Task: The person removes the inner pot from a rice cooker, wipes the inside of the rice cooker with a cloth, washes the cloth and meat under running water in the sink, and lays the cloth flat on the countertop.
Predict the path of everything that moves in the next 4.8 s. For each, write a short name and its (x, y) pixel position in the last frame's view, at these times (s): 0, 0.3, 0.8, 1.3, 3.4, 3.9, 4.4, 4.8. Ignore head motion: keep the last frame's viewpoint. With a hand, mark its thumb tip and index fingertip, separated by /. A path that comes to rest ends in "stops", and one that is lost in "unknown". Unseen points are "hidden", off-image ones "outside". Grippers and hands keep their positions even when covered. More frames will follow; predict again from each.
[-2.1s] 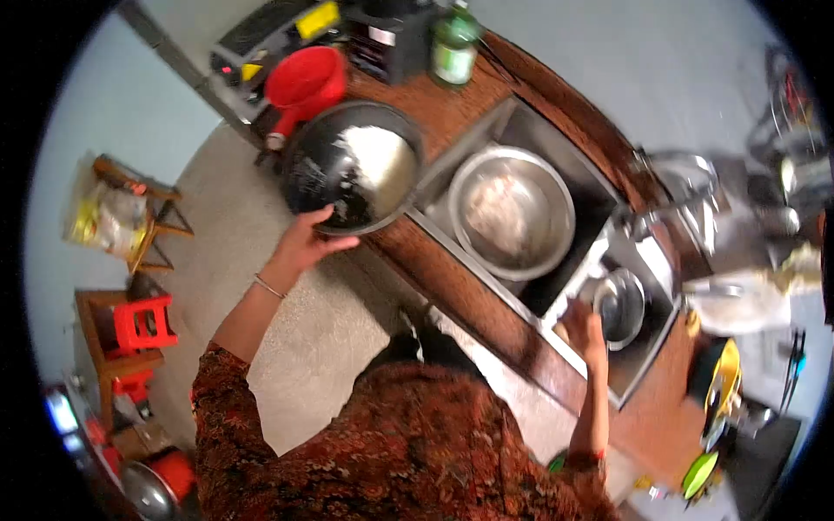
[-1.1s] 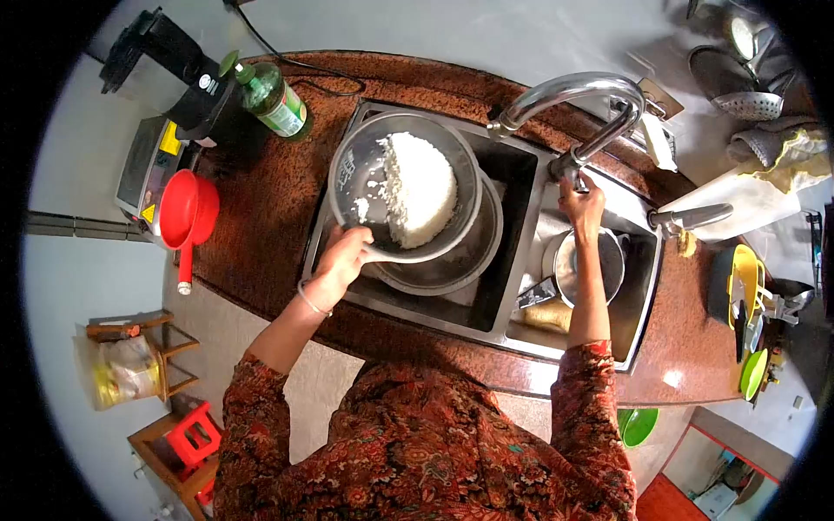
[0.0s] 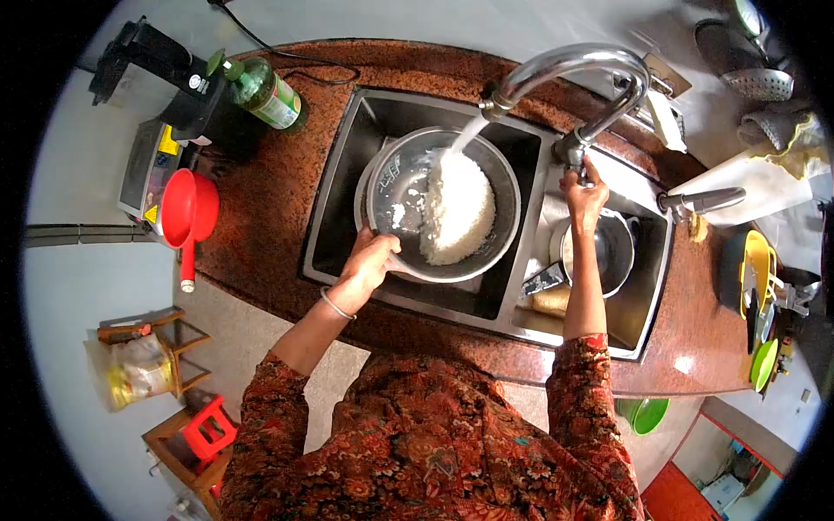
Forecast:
dark inner pot with rice: (443, 204) (439, 138) (386, 189) (243, 247) (229, 246) stops
left hand: (396, 243)/(393, 218) (397, 198)/(382, 160) (355, 264)/(349, 245) (254, 314)/(253, 310) (406, 208)/(408, 203) (394, 202)/(409, 207) (383, 200)/(392, 212) (416, 210)/(418, 215)
right hand: (575, 174)/(588, 157) (574, 175)/(586, 157) (567, 171)/(600, 161) (586, 315)/(589, 301) (389, 181)/(397, 195) (385, 211)/(389, 215) (464, 192)/(460, 188) (392, 183)/(393, 199)

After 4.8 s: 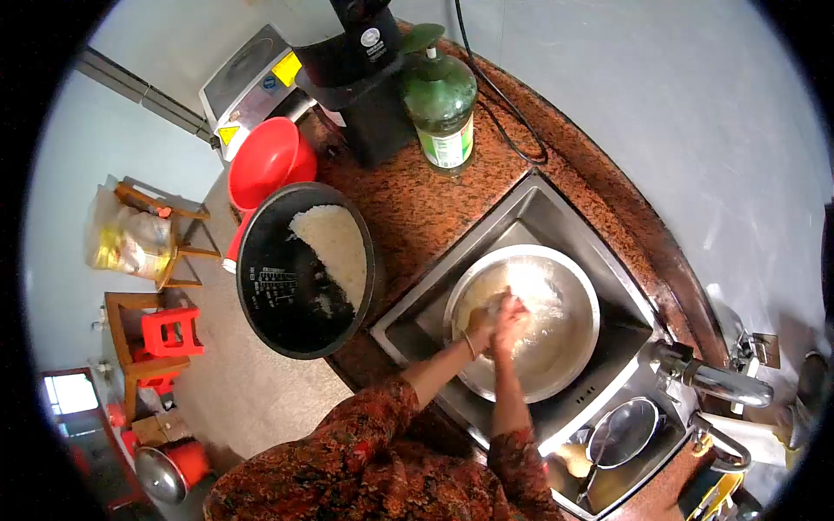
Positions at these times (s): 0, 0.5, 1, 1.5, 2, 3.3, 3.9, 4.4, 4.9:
white cloth: (512, 313) (521, 334) (521, 357) (527, 325) (535, 348) (514, 330) (489, 353) (447, 404) (224, 457)
left hand: (505, 315)/(502, 318) (515, 341)/(524, 323) (519, 342)/(536, 353) (521, 360)/(529, 358) (539, 344)/(559, 331) (516, 350)/(505, 339) (503, 362)/(501, 352) (434, 403)/(449, 393) (243, 451)/(242, 439)
right hand: (509, 294)/(499, 307) (514, 334)/(514, 339) (540, 309)/(527, 308) (513, 314)/(517, 303) (545, 363)/(517, 337) (527, 303)/(523, 315) (555, 347)/(560, 335) (476, 375)/(472, 367) (291, 457)/(272, 429)

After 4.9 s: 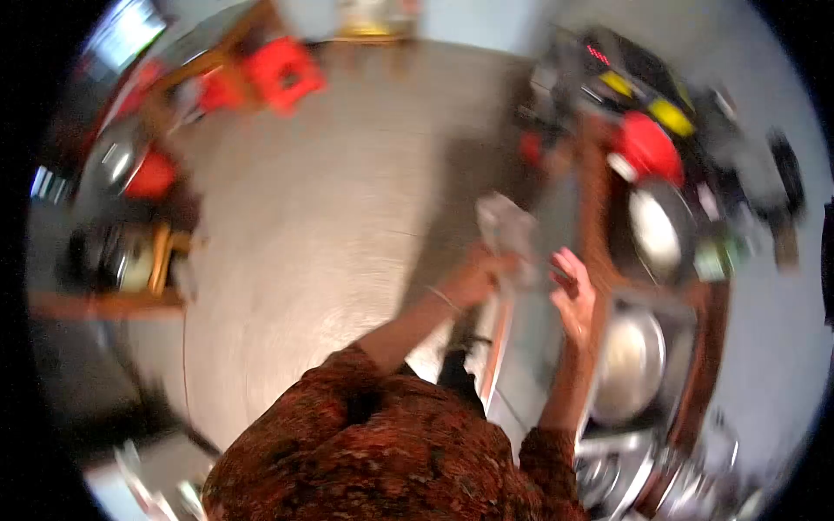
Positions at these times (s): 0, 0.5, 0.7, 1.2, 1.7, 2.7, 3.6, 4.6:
white cloth: (507, 234) (334, 271) (306, 251) (288, 308) (281, 288) (361, 372) outside outside
left hand: (503, 249)/(516, 240) (289, 280)/(298, 267) (285, 288)/(293, 277) (328, 260)/(346, 245) (293, 278)/(312, 249) (365, 369)/(380, 350) outside outside
right hand: (533, 297)/(544, 262) (361, 236)/(377, 232) (303, 231)/(313, 228) (226, 289)/(226, 271) (334, 278)/(308, 271) (336, 361)/(347, 324) outside outside

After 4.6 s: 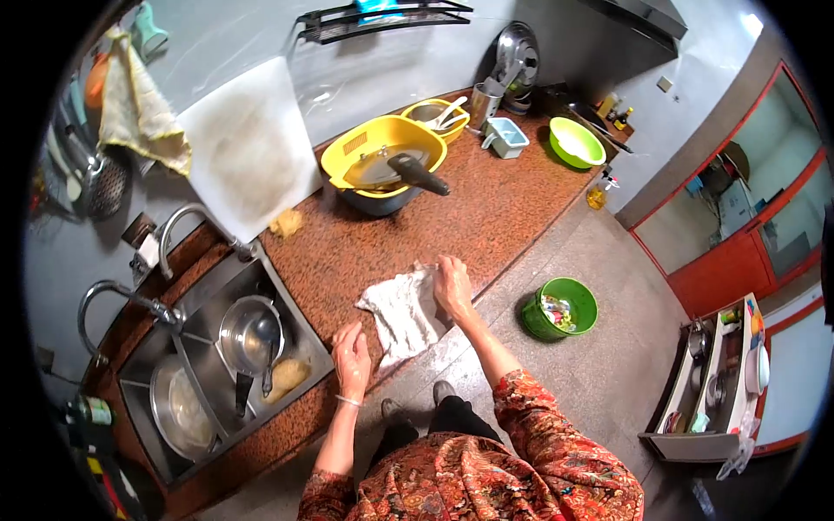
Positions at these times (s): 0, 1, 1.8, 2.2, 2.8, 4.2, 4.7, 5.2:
white cloth: (403, 314) (445, 309) (407, 307) (406, 306) (411, 311) stops
left hand: (364, 337)/(358, 324) (387, 331)/(381, 324) (436, 349)/(418, 327) (418, 343)/(399, 324) (390, 325)/(406, 322) (374, 462)/(375, 455) (429, 429)/(431, 421) (452, 437)/(453, 430)
right hand: (425, 279)/(436, 260) (488, 253)/(478, 245) (443, 323)/(432, 292) (443, 311)/(431, 281) (437, 293)/(421, 298) (470, 180)/(468, 178) (455, 108)/(448, 104) (452, 90)/(451, 87)

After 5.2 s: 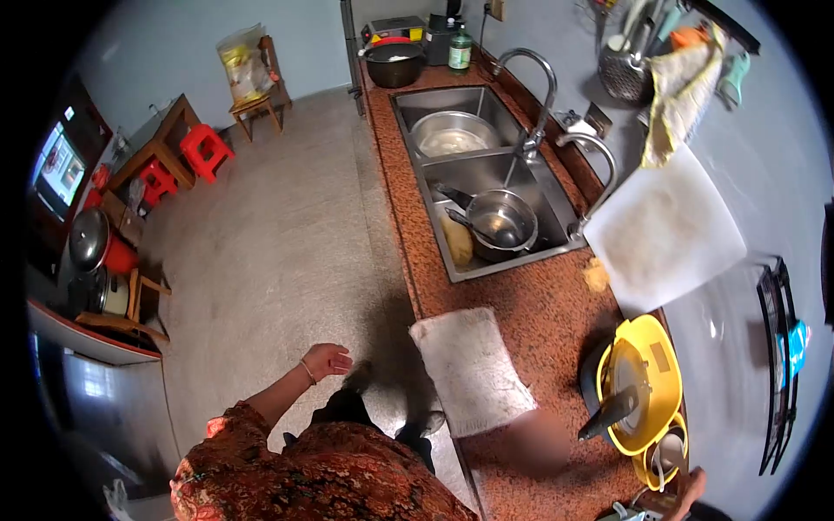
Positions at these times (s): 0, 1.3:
left hand: (341, 347)/(346, 353) (253, 267)/(262, 269)
right hand: (690, 472)/(693, 472) (387, 102)/(391, 98)

